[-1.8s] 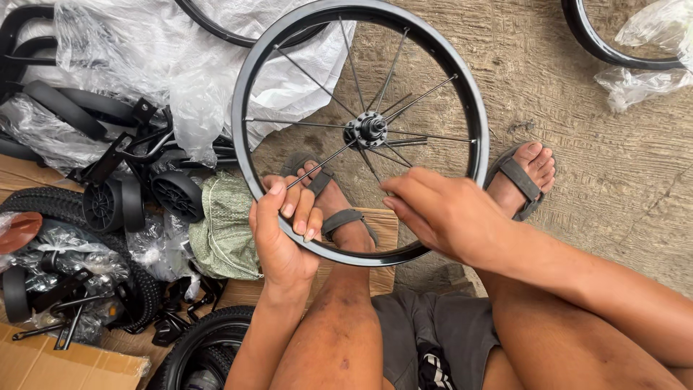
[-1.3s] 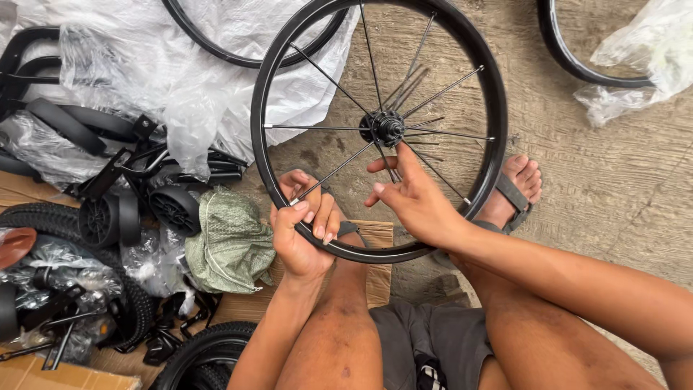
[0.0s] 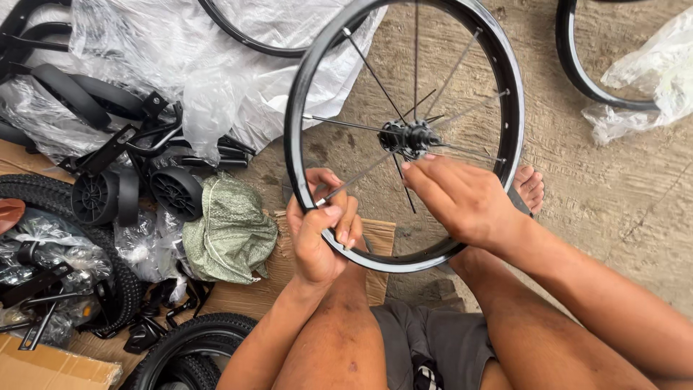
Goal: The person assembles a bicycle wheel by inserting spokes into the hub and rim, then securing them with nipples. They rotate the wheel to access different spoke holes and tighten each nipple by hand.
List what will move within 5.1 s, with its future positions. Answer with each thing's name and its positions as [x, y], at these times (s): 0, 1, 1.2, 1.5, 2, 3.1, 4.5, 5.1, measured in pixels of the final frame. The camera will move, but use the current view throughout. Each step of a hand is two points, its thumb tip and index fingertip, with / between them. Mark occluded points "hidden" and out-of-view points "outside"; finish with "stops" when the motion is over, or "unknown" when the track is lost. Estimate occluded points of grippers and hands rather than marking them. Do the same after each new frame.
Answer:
small black spoked bicycle wheel: [406, 134] [390, 122] [427, 109] [458, 90] [477, 94] [470, 87] [480, 36] [475, 37]
left hand: [333, 205]/[336, 181] [281, 193]/[286, 168] [278, 189]/[285, 161] [290, 197]/[299, 159] [306, 208]/[314, 163] [320, 202]/[328, 162] [364, 103]/[373, 77] [386, 64]/[393, 46]
right hand: [423, 190]/[411, 165] [591, 124]/[603, 107] [508, 148]/[514, 141] [475, 180]/[497, 136] [480, 165]/[498, 124] [448, 131]/[455, 122] [456, 84]/[439, 87] [445, 92]/[435, 104]

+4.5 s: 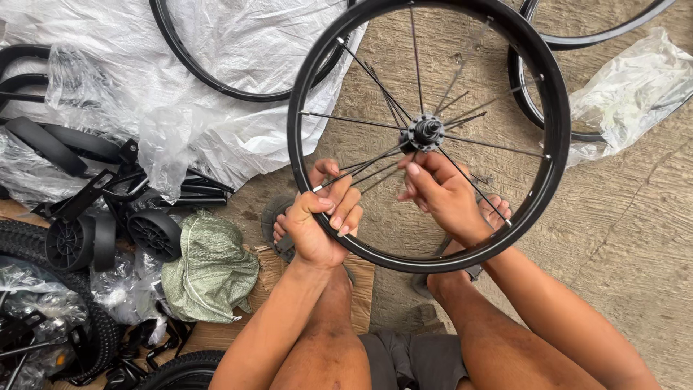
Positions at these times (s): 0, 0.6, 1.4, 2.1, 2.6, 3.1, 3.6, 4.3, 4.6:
small black spoked bicycle wheel: [428, 132] [430, 116] [434, 124] [428, 118] [426, 119] [431, 123] [430, 126] [421, 129] [430, 128]
white woven plastic sheet: [195, 87] [195, 87] [195, 87] [195, 87] [195, 87] [215, 72] [179, 83] [152, 85] [158, 78]
left hand: [326, 197]/[334, 172] [349, 148]/[355, 131] [356, 170]/[364, 167] [331, 161]/[328, 154] [302, 156]/[295, 147] [222, 128]/[222, 106] [199, 127]/[171, 90] [96, 70]/[93, 69] [149, 94]/[93, 66]
right hand: [412, 166]/[398, 166] [408, 160]/[400, 169] [411, 182]/[402, 188] [430, 170]/[423, 178] [442, 162]/[435, 169] [443, 164]/[436, 174] [440, 166]/[433, 175] [416, 170]/[411, 179] [426, 168]/[420, 178]

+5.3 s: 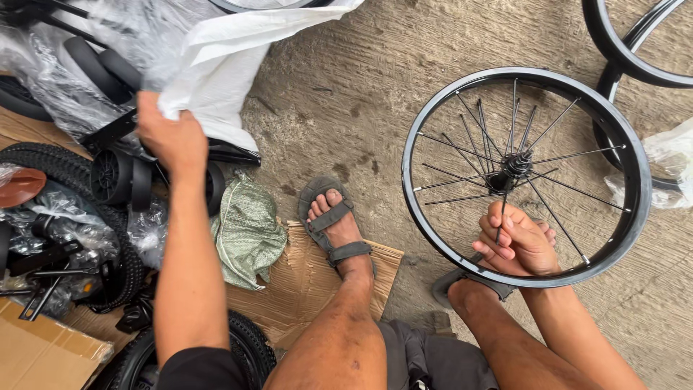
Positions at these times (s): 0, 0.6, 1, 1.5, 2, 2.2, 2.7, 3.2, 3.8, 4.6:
small black spoked bicycle wheel: [524, 172] [526, 170] [517, 169] [510, 166] [525, 172] [528, 172] [523, 166] [533, 165] [540, 217] [525, 238]
white woven plastic sheet: [222, 60] [188, 63] [196, 61] [199, 63] [201, 64] [202, 64] [164, 72] outside stops
left hand: [181, 108]/[170, 100] [123, 85]/[116, 77] [130, 82]/[101, 41] unknown
right hand: [506, 213]/[495, 222] [508, 210]/[497, 218] [506, 210]/[494, 217] [503, 209]/[491, 214] [514, 213]/[503, 222] [512, 213]/[501, 220] [505, 211]/[495, 216] [536, 210]/[524, 212] [523, 242]/[516, 250] [492, 268]/[483, 272]

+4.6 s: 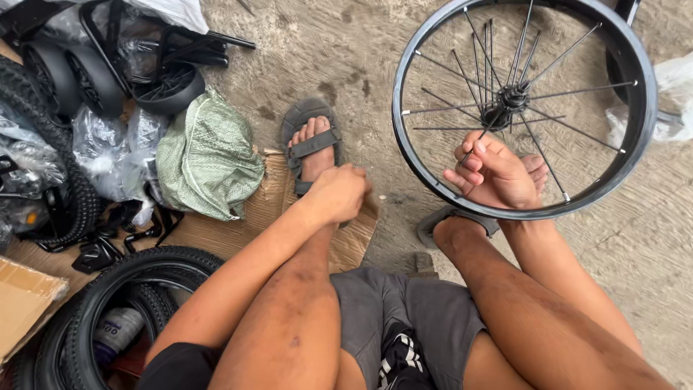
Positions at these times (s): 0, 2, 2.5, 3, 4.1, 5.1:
small black spoked bicycle wheel: [521, 103] hidden hidden outside [503, 111] [528, 38]
handful of silver spoke nipples: hidden outside outside outside [378, 94] [384, 59]
left hand: [360, 194]/[367, 187] outside outside outside [366, 94]/[355, 96] [448, 118]/[443, 100]

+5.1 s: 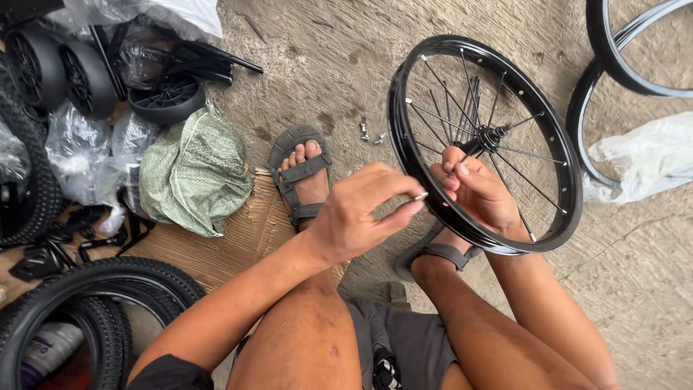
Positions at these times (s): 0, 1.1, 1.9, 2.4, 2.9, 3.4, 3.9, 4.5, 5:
single silver spoke nipple: [421, 196] [444, 145] [443, 148] [443, 151] [433, 157] [428, 163] [437, 165] [428, 162] [427, 163]
left hand: [417, 206]/[415, 192] [439, 153]/[442, 141] [437, 160]/[432, 135] [435, 159]/[432, 137] [420, 165]/[416, 143] [411, 176]/[428, 150] [419, 180]/[435, 151] [413, 172]/[422, 142] [413, 170]/[419, 139]
right hand: [462, 165]/[453, 169] [478, 149]/[463, 142] [474, 156]/[460, 148] [476, 153]/[461, 150] [445, 157]/[432, 160] [434, 164]/[424, 164] [437, 165]/[427, 165] [432, 162]/[421, 161] [434, 160]/[422, 160]

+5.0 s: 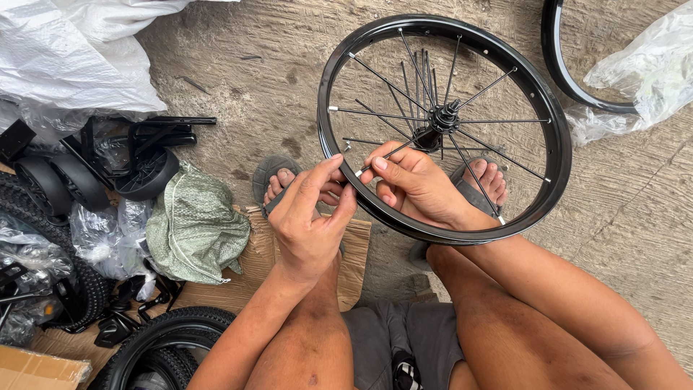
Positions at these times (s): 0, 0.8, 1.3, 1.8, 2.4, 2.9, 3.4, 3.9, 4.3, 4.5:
small black spoked bicycle wheel: [444, 126] [447, 126] [449, 126] [449, 125] [449, 125] [451, 126] [453, 130] [463, 140] [457, 150] [456, 149]
single silver spoke nipple: [358, 173] [365, 174] [366, 175] [367, 174] [367, 176] [370, 176] [364, 187] [386, 211] [384, 223] [387, 223]
left hand: [350, 183]/[336, 155] [355, 185]/[332, 149] [355, 186]/[319, 144] [358, 186]/[319, 139] [359, 188]/[317, 142] [361, 188]/[318, 138] [358, 186]/[349, 185] [386, 215]/[379, 209] [383, 224]/[383, 219] [385, 228]/[381, 226]
right hand: [382, 159]/[372, 161] [386, 162]/[376, 163] [387, 163]/[375, 164] [387, 163]/[375, 165] [388, 165]/[378, 166] [389, 164]/[379, 166] [378, 178]/[372, 179] [395, 196]/[385, 194] [405, 191]/[395, 194] [404, 192]/[396, 195]

